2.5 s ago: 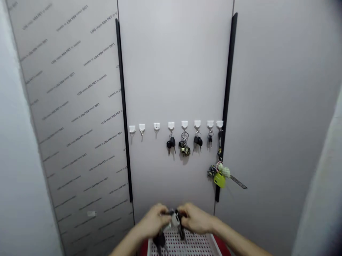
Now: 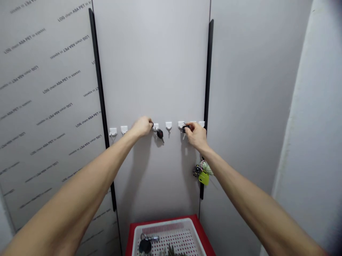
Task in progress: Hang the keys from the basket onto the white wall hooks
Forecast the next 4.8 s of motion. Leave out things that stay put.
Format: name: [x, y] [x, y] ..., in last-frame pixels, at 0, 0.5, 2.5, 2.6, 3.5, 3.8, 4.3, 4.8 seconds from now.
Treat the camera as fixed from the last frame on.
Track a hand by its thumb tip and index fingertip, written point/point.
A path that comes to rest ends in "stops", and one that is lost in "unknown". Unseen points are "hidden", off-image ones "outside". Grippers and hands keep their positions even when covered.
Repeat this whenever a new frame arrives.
key bunch with black strap and neon green tag: [203, 169] [203, 169] [203, 148] [203, 147] [182, 239] [184, 241] [184, 241] [180, 250]
pair of black oval-headed keys: [158, 132] [165, 146] hidden hidden hidden hidden hidden hidden
black-headed keys on ring: [185, 129] [180, 160] hidden hidden hidden hidden hidden hidden
left hand: [153, 125]/[155, 126] [159, 142]/[161, 144] unknown
right hand: [186, 128]/[185, 127] [183, 154]/[178, 153] [209, 129]/[209, 133] [209, 129]/[208, 133] [185, 223]/[194, 232] [204, 154]/[199, 177] [199, 164]/[195, 188] outside/[176, 242]

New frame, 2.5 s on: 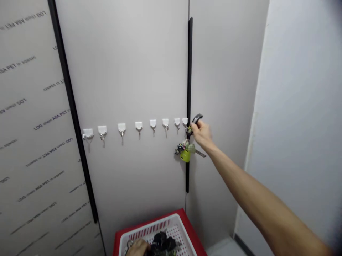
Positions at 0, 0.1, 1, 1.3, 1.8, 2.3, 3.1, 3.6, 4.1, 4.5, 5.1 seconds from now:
key bunch with black strap and neon green tag: [186, 145] [187, 144] [169, 241] [171, 242] [171, 242] [168, 250] [183, 187] [189, 162] [186, 163] stops
small black key set: [178, 136] [178, 136] [178, 136] [178, 136] [178, 136] [178, 136] [178, 136] [178, 136] [178, 136] [170, 238] [163, 224]
right hand: [191, 126]/[191, 130] [191, 126]/[190, 129] [171, 223]/[181, 230] [187, 151]/[183, 175] [183, 162]/[180, 186] outside/[164, 243] [182, 155]/[182, 159] [187, 133]/[189, 137] [188, 144]/[188, 142] [173, 242]/[170, 237] [167, 221]/[162, 223]

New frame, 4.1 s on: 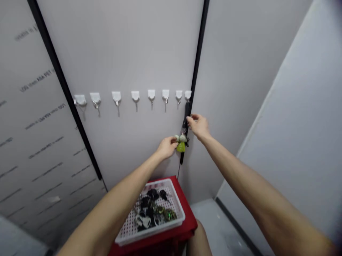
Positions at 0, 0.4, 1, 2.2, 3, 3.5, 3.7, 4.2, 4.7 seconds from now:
black-headed keys on ring: hidden hidden hidden hidden [151, 194] [153, 195] [153, 182] [166, 110] [166, 114]
small black key set: [164, 195] [162, 194] [156, 183] [180, 107] [178, 111] stops
left hand: [176, 145]/[178, 141] [150, 197]/[153, 192] [156, 191]/[157, 181] [180, 120]/[180, 111] [141, 198]/[145, 194] [148, 200]/[148, 187] [156, 184]/[157, 178] [165, 114]/[164, 110] [158, 129]/[156, 123]
right hand: [187, 119]/[188, 117] [164, 197]/[162, 193] [159, 182]/[155, 183] [182, 102]/[181, 102] [155, 196]/[150, 192] [152, 190]/[150, 192] [153, 176]/[151, 179] [168, 102]/[166, 102] [170, 109]/[168, 106]

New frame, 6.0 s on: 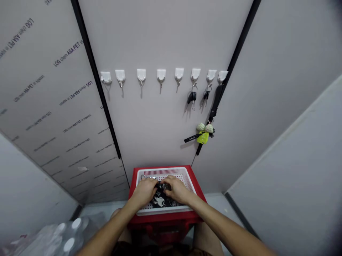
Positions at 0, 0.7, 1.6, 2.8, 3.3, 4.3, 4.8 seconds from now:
black key on long metal clasp: [146, 182] [146, 182] [146, 182] [148, 183] [154, 172] [159, 98] [159, 104]
pair of black oval-headed keys: [161, 187] [159, 182] [174, 102] [176, 97] stops
left hand: [155, 188]/[158, 185] [156, 185]/[157, 183] [174, 109]/[173, 102] [144, 177]/[149, 175] [154, 166]/[157, 170] [160, 92]/[164, 93] [159, 101]/[163, 101]
right hand: [165, 192]/[160, 184] [162, 184]/[159, 181] [179, 91]/[177, 94] [154, 182]/[154, 181] [154, 160]/[155, 161] [163, 91]/[158, 85] [164, 101]/[159, 95]

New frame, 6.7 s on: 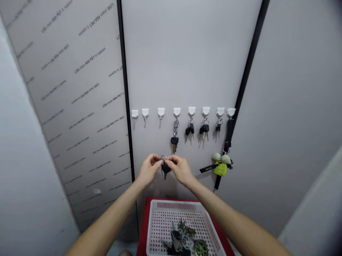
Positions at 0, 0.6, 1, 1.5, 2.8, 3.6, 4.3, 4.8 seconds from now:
black keys on large ring: [165, 166] [161, 129] stops
key bunch with gold charm: [197, 245] [197, 245] [197, 245] [183, 240] [180, 212] [153, 174] [145, 135] [146, 137]
left hand: [162, 161]/[161, 161] [159, 127]/[161, 122] [162, 181]/[165, 175] [174, 240]/[178, 235] [182, 211]/[183, 210] [153, 162]/[154, 162] [141, 126]/[142, 125] [164, 229]/[169, 221]
right hand: [166, 161]/[165, 164] [162, 122]/[161, 125] [172, 180]/[168, 178] [189, 243]/[179, 229] [181, 197]/[182, 194] [157, 162]/[156, 161] [149, 128]/[145, 125] [179, 240]/[174, 236]

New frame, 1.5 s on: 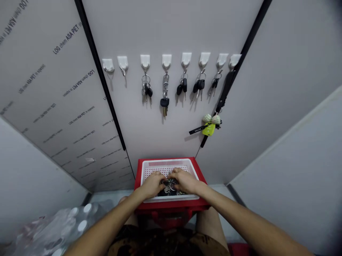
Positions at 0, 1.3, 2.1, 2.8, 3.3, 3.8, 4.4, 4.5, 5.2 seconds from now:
black and silver key bunch: hidden hidden [163, 194] [163, 194] [164, 191] [162, 187] [153, 168] [152, 168] [136, 149]
key bunch with gold charm: [171, 186] [169, 167] [139, 138] [127, 96] [128, 99] stops
left hand: [163, 187]/[167, 183] [170, 166]/[172, 166] [138, 125]/[140, 125] [119, 82]/[120, 81] [154, 181]/[159, 175] [163, 179]/[163, 182] [153, 159]/[154, 164] [152, 159]/[153, 163] [144, 152]/[147, 147]
right hand: [176, 187]/[168, 179] [170, 156]/[171, 154] [143, 124]/[141, 124] [129, 83]/[123, 80] [168, 186]/[164, 184] [172, 181]/[169, 185] [157, 168]/[153, 168] [156, 166]/[153, 167] [144, 144]/[146, 146]

